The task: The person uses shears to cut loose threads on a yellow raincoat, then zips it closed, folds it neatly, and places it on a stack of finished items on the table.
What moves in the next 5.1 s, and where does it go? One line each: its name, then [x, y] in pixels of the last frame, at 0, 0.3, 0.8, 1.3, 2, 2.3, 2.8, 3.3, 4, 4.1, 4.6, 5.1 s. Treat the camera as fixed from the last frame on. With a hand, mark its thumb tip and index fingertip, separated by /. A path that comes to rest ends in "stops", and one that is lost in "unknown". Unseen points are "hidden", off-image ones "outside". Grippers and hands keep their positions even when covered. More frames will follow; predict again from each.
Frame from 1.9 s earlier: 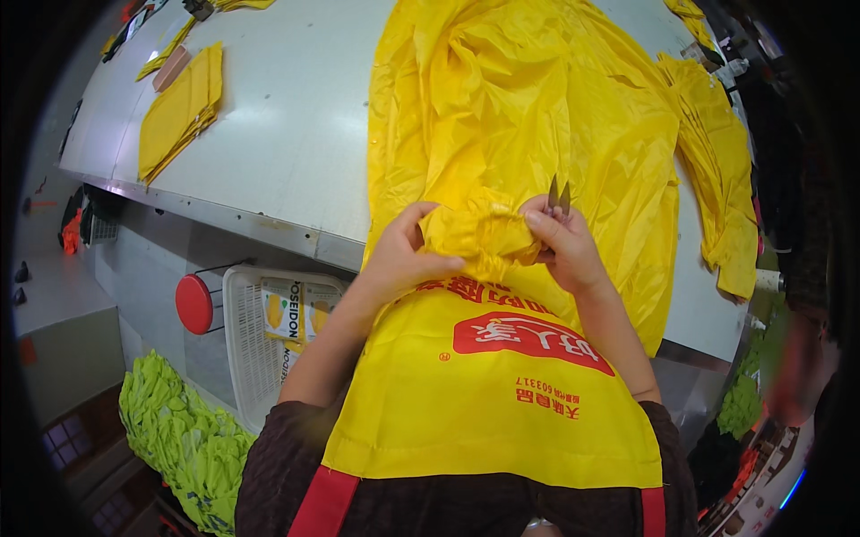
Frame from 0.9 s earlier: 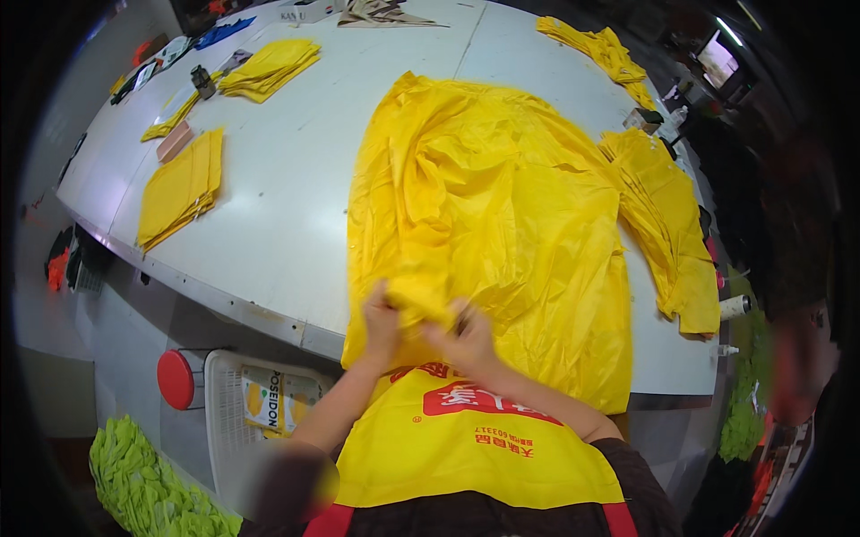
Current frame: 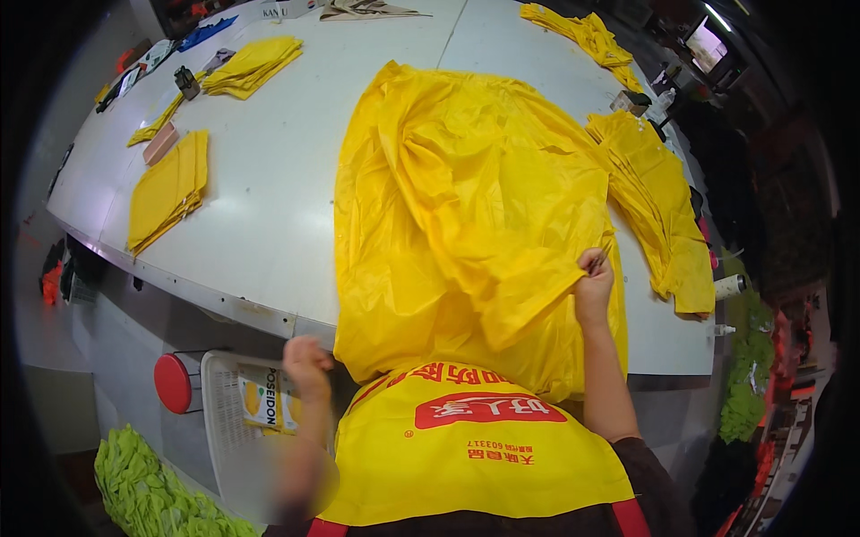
yellow raincoat: [473, 222] [460, 227] [437, 229] [449, 223] [402, 230] [401, 216] [367, 208] [369, 212] [382, 213] [383, 214] [429, 219] [478, 235]
small thread shears: [593, 264] [597, 264] [474, 292] [451, 309] [457, 259] [379, 206] [387, 216] [403, 200] [385, 232] [382, 263] [496, 291] [629, 345]
left hand: [307, 337]/[314, 343] [374, 434]/[376, 444] [375, 432]/[375, 439] [344, 279]/[346, 290] [280, 249]/[275, 238] [340, 206]/[333, 190] [282, 205]/[282, 198] [297, 208]/[297, 205] [288, 201]/[286, 204] [291, 201]/[286, 205] [380, 278]/[373, 244] [469, 295]/[455, 269]
right hand: [567, 265]/[581, 265] [580, 275]/[588, 274] [475, 293]/[461, 275] [459, 305]/[457, 302] [461, 264]/[446, 249] [387, 212]/[371, 191] [390, 217]/[378, 200] [389, 201]/[394, 207] [384, 236]/[385, 229] [389, 260]/[379, 249] [494, 286]/[490, 273] [621, 345]/[624, 351]

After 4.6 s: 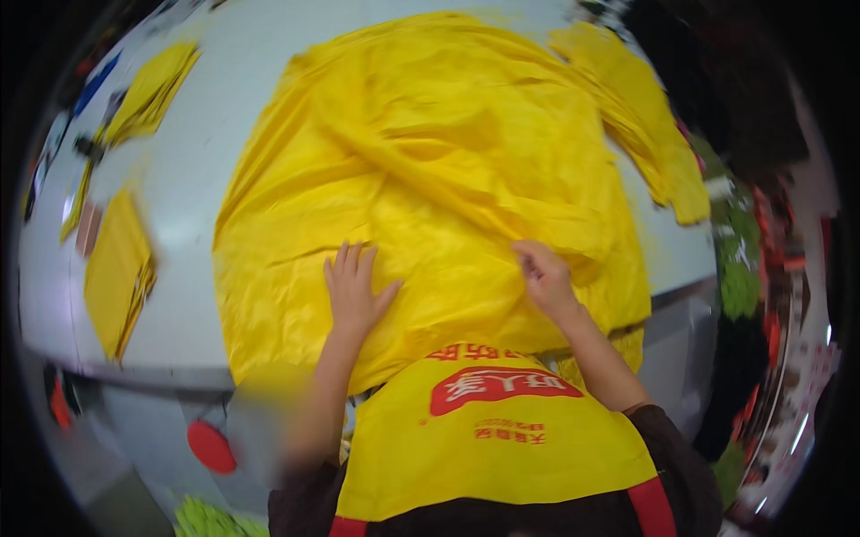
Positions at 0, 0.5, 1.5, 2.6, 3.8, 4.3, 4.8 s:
yellow raincoat: [430, 201] [478, 196] [553, 218] [520, 246] [567, 261] stops
small thread shears: [528, 266] [643, 268] [673, 229] [598, 302] [624, 327] [655, 308] [627, 318]
left hand: [393, 283]/[372, 248] [489, 267]/[468, 245] [384, 251]/[361, 236] [550, 321]/[544, 277] [601, 317]/[599, 314] stops
right hand: [524, 260]/[518, 248] [637, 270]/[639, 274] [675, 227]/[673, 231] [588, 301]/[585, 292] [613, 326]/[621, 315] [650, 323]/[639, 316] [624, 330]/[627, 312]

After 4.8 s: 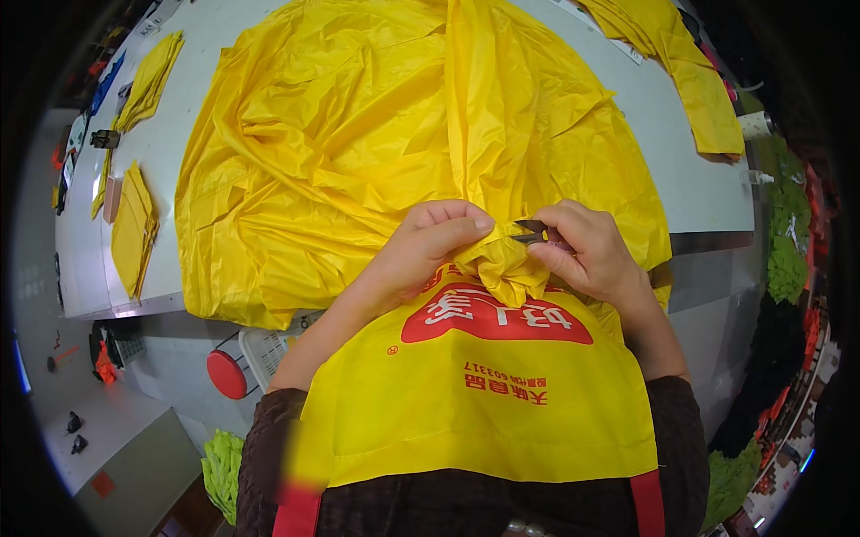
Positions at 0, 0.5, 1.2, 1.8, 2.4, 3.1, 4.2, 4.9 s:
yellow raincoat: [414, 154] [417, 153] [426, 146] [422, 148] [429, 140] [453, 136] [393, 130] [400, 121]
small thread shears: [539, 234] [529, 238] [546, 199] [553, 209] [438, 220] [462, 207] [600, 132] [574, 32]
left hand: [480, 223]/[487, 232] [481, 223]/[491, 231] [468, 210]/[481, 223] [467, 204]/[477, 195] [383, 137]/[365, 140] [331, 145]/[323, 131] [400, 198]/[411, 186] [442, 117]/[430, 91]
right hand: [533, 251]/[540, 226] [523, 256]/[532, 232] [524, 216]/[524, 208] [524, 217]/[533, 217] [435, 226]/[448, 212] [463, 202]/[471, 189] [591, 137]/[590, 146] [563, 39]/[566, 45]

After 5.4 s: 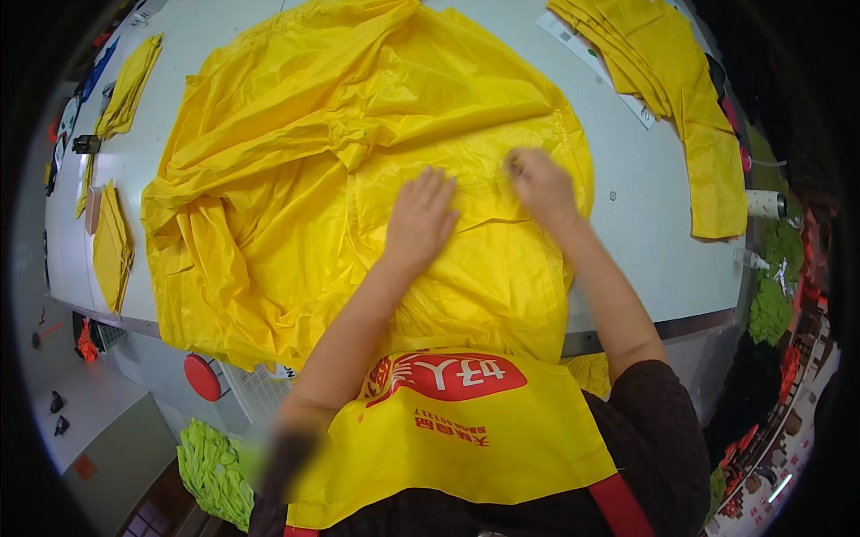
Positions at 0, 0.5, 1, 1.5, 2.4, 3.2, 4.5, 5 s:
yellow raincoat: [376, 188] [373, 199] [367, 201] [373, 191] [383, 201] [391, 186] stops
small thread shears: [516, 165] [536, 220] [523, 146] [535, 178] [540, 196] [536, 218] [544, 202] [521, 201]
left hand: [447, 212]/[442, 178] [398, 246]/[389, 223] [400, 228]/[391, 218] [396, 211]/[390, 214] [503, 194]/[507, 183] [502, 195]/[500, 187] [501, 186]/[495, 185] [502, 186]/[494, 182]
right hand: [524, 160]/[527, 149] [535, 210]/[532, 195] [511, 153]/[519, 159] [523, 187]/[530, 182] [535, 200]/[543, 193] [535, 219]/[539, 210] [540, 219]/[544, 208] [528, 216]/[533, 207]

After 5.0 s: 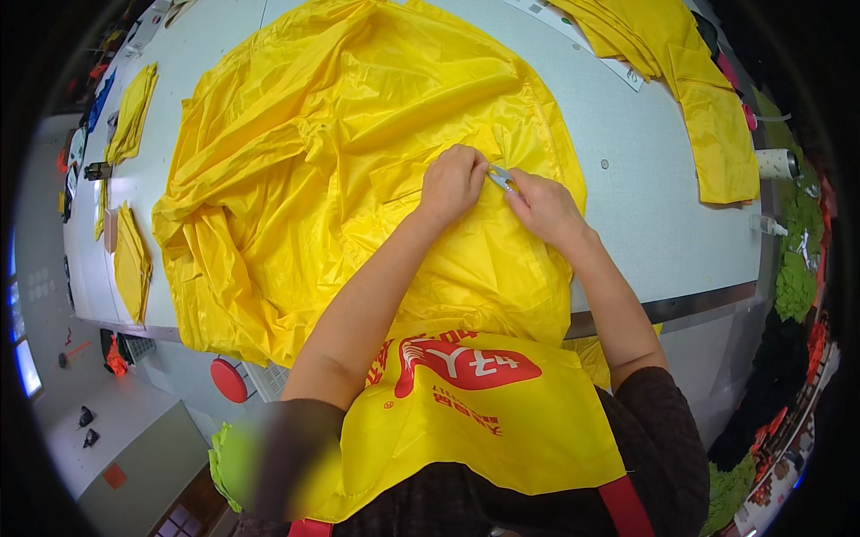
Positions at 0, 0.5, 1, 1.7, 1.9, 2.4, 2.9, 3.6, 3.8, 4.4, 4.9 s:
yellow raincoat: [376, 181] [370, 178] [352, 173] [263, 308] [269, 397] [277, 506] [256, 527] [194, 175] [259, 153] [301, 179] [292, 185]
small thread shears: [501, 179] [581, 150] [676, 185] stops
left hand: [484, 167]/[475, 164] [481, 190]/[475, 191] [475, 239]/[473, 203] [340, 368]/[332, 347] [322, 508]/[314, 493] [234, 510]/[223, 506] [127, 453]/[115, 450] [196, 253]/[157, 234] [303, 282]/[269, 265] [264, 288]/[242, 273] [288, 260]/[267, 239]
right hand: [512, 194]/[518, 184] [581, 166]/[586, 156] [545, 178]/[570, 145] [343, 395]/[334, 381] [278, 360]/[279, 346] [308, 455]/[325, 435] [343, 514]/[339, 495] [289, 14]/[295, 3] [402, 240]/[422, 187] [645, 288]/[647, 269] [486, 237]/[486, 212]

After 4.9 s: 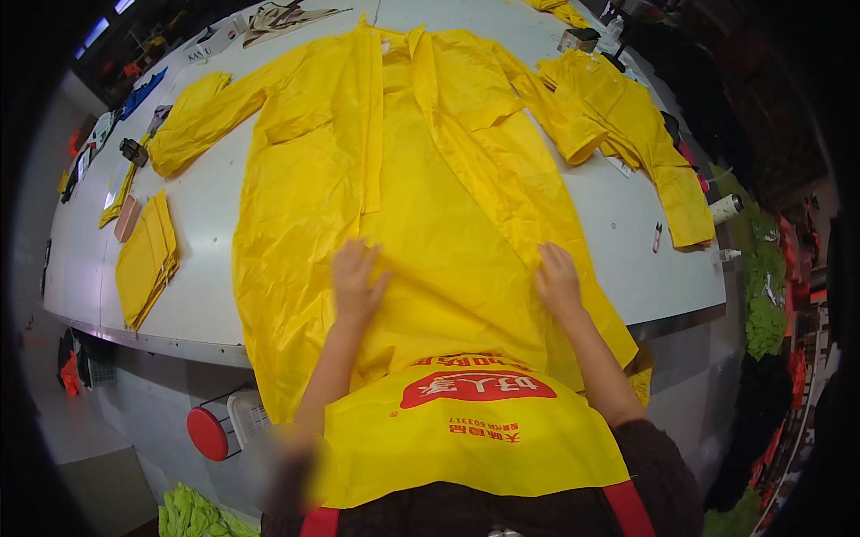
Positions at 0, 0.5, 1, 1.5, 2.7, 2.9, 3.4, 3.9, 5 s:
yellow raincoat: [410, 208] [416, 212] [398, 206] [391, 211] [372, 203] [376, 209] [384, 212] [391, 212] [404, 217]
left hand: [385, 275]/[374, 249] [460, 281]/[454, 263] [473, 213]/[474, 217] [484, 234]/[482, 240] [374, 246]/[373, 242] [389, 254]/[388, 248] [423, 302]/[425, 294] [426, 251]/[432, 254] [432, 259]/[437, 259]
right hand: [549, 271]/[551, 252] [558, 201]/[546, 204] [509, 254]/[499, 254] [494, 254]/[481, 267] [414, 210]/[404, 212] [414, 222]/[405, 226] [418, 227]/[416, 220] [441, 248]/[437, 242] [458, 265]/[453, 263]

